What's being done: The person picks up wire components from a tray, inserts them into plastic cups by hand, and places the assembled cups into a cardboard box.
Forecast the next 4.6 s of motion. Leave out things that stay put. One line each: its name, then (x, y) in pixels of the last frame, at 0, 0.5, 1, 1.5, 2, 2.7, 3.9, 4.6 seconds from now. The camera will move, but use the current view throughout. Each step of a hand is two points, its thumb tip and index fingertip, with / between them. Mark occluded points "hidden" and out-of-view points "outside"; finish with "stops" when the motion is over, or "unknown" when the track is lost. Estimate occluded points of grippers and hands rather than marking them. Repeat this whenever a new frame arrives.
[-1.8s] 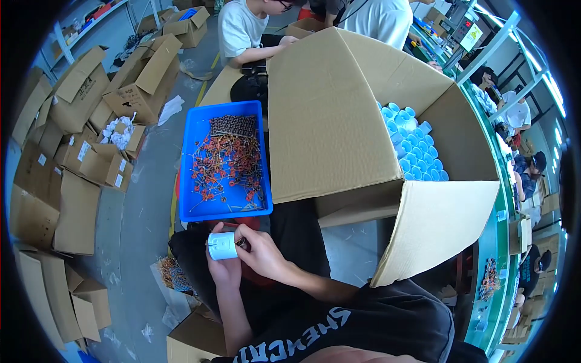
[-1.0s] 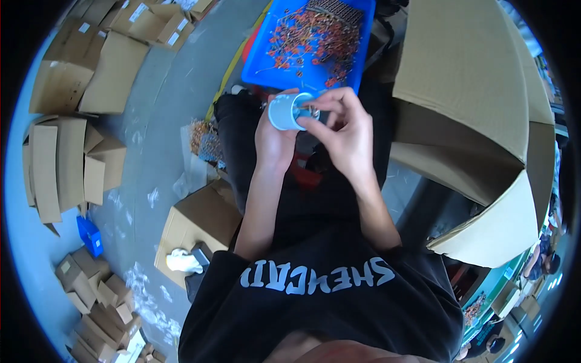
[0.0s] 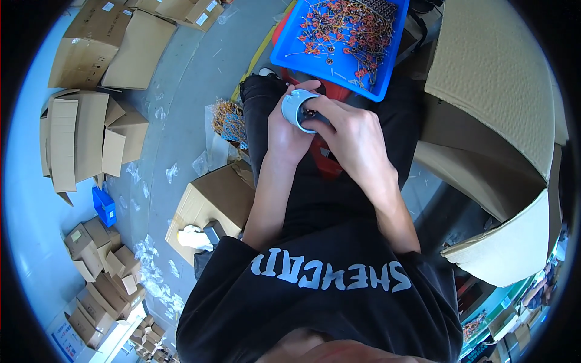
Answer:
red wire component: (308, 113) (302, 119) (298, 118) (297, 110) (292, 116) (297, 115) (298, 105) (311, 110)
left hand: (286, 89)/(314, 85) (285, 88)/(311, 94) (284, 90)/(307, 94) (282, 87)/(312, 84) (279, 87)/(310, 84) (272, 88)/(305, 90) (310, 104)/(290, 81) (319, 107)/(305, 84)
right hand: (314, 124)/(311, 107) (318, 125)/(315, 118) (308, 123)/(306, 115) (301, 125)/(304, 95) (301, 125)/(298, 110) (306, 123)/(302, 114) (307, 121)/(304, 82) (311, 126)/(318, 88)

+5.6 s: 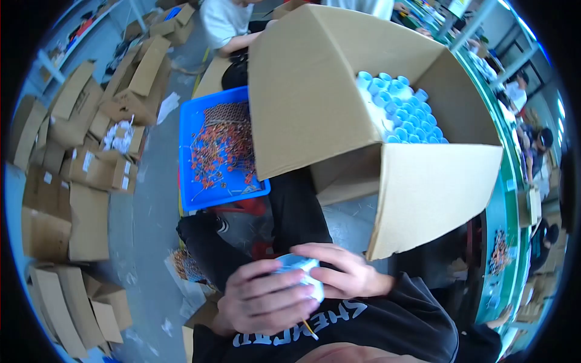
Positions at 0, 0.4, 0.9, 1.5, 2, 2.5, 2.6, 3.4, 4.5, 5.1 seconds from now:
light blue plastic cup: (300, 277) (510, 204) (494, 176) hidden hidden hidden hidden hidden hidden hidden
red wire component: (310, 329) (509, 206) hidden hidden hidden hidden hidden hidden hidden hidden
light blue plastic cup: hidden hidden hidden hidden (393, 113) (419, 47) (435, 36) (225, 219) (203, 226) (209, 226)
red wire component: hidden hidden hidden hidden hidden hidden hidden (234, 178) (233, 242) (235, 228)
left hand: (295, 297)/(303, 289) (321, 254)/(329, 252) (214, 240)/(217, 240) (216, 231)/(218, 230) (211, 235)/(212, 235) (224, 230)/(226, 228) (235, 226)/(237, 220) (212, 218)/(218, 212) (181, 238)/(197, 204) (188, 238)/(201, 201)
right hand: (302, 287)/(301, 261) (504, 199)/(514, 210) (493, 173)/(497, 182) (475, 95)/(473, 92) (399, 128)/(403, 120) (420, 52)/(423, 49) (446, 56)/(443, 55) (233, 176)/(233, 170) (237, 243)/(227, 237) (239, 229)/(229, 225)

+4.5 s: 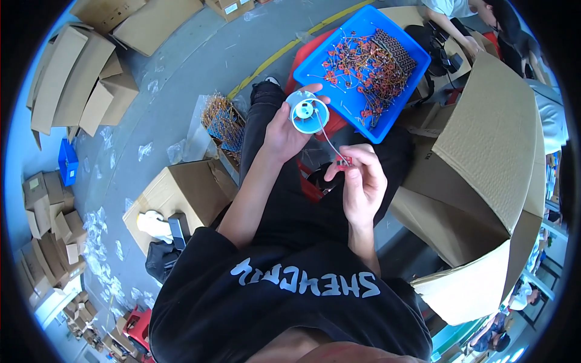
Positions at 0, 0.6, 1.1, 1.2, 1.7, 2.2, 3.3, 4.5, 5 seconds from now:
light blue plastic cup: (308, 112) (318, 119) (319, 120) (320, 121) (322, 115) (332, 118) (327, 127) (324, 117) (326, 121)
red wire component: (343, 162) (352, 150) (349, 147) (347, 146) (351, 150) (352, 140) (341, 130) (335, 122) (338, 131)
left hand: (278, 100)/(318, 87) (292, 109)/(327, 89) (297, 108)/(325, 101) (295, 107)/(326, 102) (292, 100)/(330, 97) (316, 102)/(338, 99) (315, 103)/(342, 102) (309, 94)/(337, 93) (315, 95)/(345, 98)
right hand: (348, 167)/(342, 151) (357, 155)/(348, 140) (347, 154)/(354, 140) (347, 153)/(352, 141) (353, 153)/(354, 145) (346, 147)/(361, 138) (334, 137)/(348, 131) (331, 127)/(342, 121) (337, 137)/(345, 128)

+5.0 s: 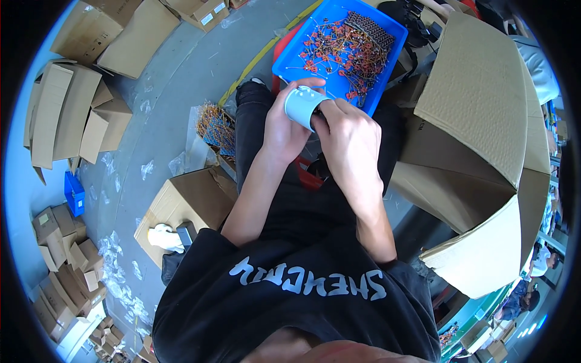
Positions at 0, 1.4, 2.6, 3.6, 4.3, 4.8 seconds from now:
light blue plastic cup: (305, 107) (305, 155) (374, 190) (386, 189) (505, 297) hidden
red wire component: (317, 113) (306, 155) (392, 165) (401, 139) hidden hidden
left hand: (290, 84)/(319, 82) (297, 128)/(317, 135) (372, 189)/(382, 161) (386, 157)/(388, 139) (469, 254)/(484, 239) (264, 118)/(246, 97)
right hand: (317, 119)/(323, 110) (303, 178)/(313, 138) (353, 210)/(390, 183) (368, 214)/(397, 181) (498, 283)/(506, 298) (485, 282)/(480, 293)

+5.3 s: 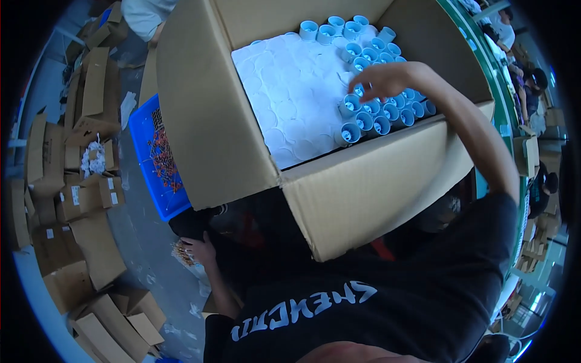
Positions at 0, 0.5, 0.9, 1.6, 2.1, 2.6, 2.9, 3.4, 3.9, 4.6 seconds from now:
light blue plastic cup: hidden hidden (357, 55) (211, 238) (207, 237) (199, 240) (185, 229) (181, 213) (183, 224) (181, 253)
red wire component: hidden hidden hidden hidden (195, 174) (186, 188) (184, 190) (195, 197) (184, 191) (195, 205)
left hand: (205, 234)/(179, 240) (211, 227)/(185, 235) (210, 232)/(185, 240) (201, 238)/(208, 233) (194, 238)/(202, 231) (188, 241)/(194, 233) (171, 229)/(179, 218) (167, 209)/(178, 198) (169, 214)/(183, 210) (165, 244)/(181, 241)
right hand: (364, 99)/(353, 89) (353, 104)/(363, 99) (365, 57)/(371, 56) (204, 211)/(208, 204) (196, 181)/(193, 172) (191, 182)/(191, 184) (190, 196)/(189, 198) (192, 200)/(191, 197) (192, 166)/(182, 172) (194, 207)/(189, 208)

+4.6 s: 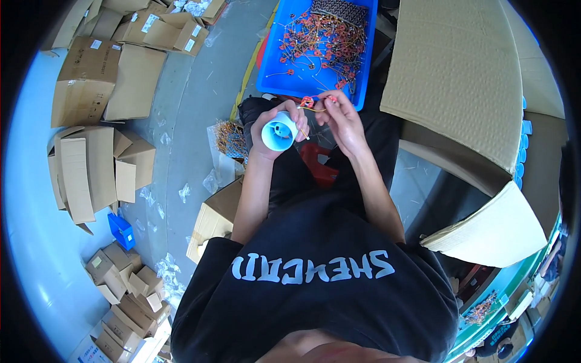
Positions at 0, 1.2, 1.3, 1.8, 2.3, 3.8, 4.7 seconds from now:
light blue plastic cup: (280, 132) (273, 131) (269, 132) (302, 180) (321, 185) (234, 133) (293, 130)
red wire component: (330, 100) (358, 106) (356, 109) hidden hidden hidden hidden
red wire component: (307, 103) hidden hidden hidden hidden (378, 173) (334, 181)
left hand: (269, 109)/(290, 120) (262, 124)/(276, 119) (258, 126)/(271, 120) (312, 160)/(317, 149) (335, 163)/(329, 168) (239, 119)/(242, 116) (299, 112)/(309, 114)
right hand: (329, 100)/(319, 97) (357, 100)/(350, 97) (355, 105)/(348, 103) (323, 145)/(316, 137) (396, 195)/(392, 187) (370, 175)/(366, 173) (332, 186)/(331, 179)

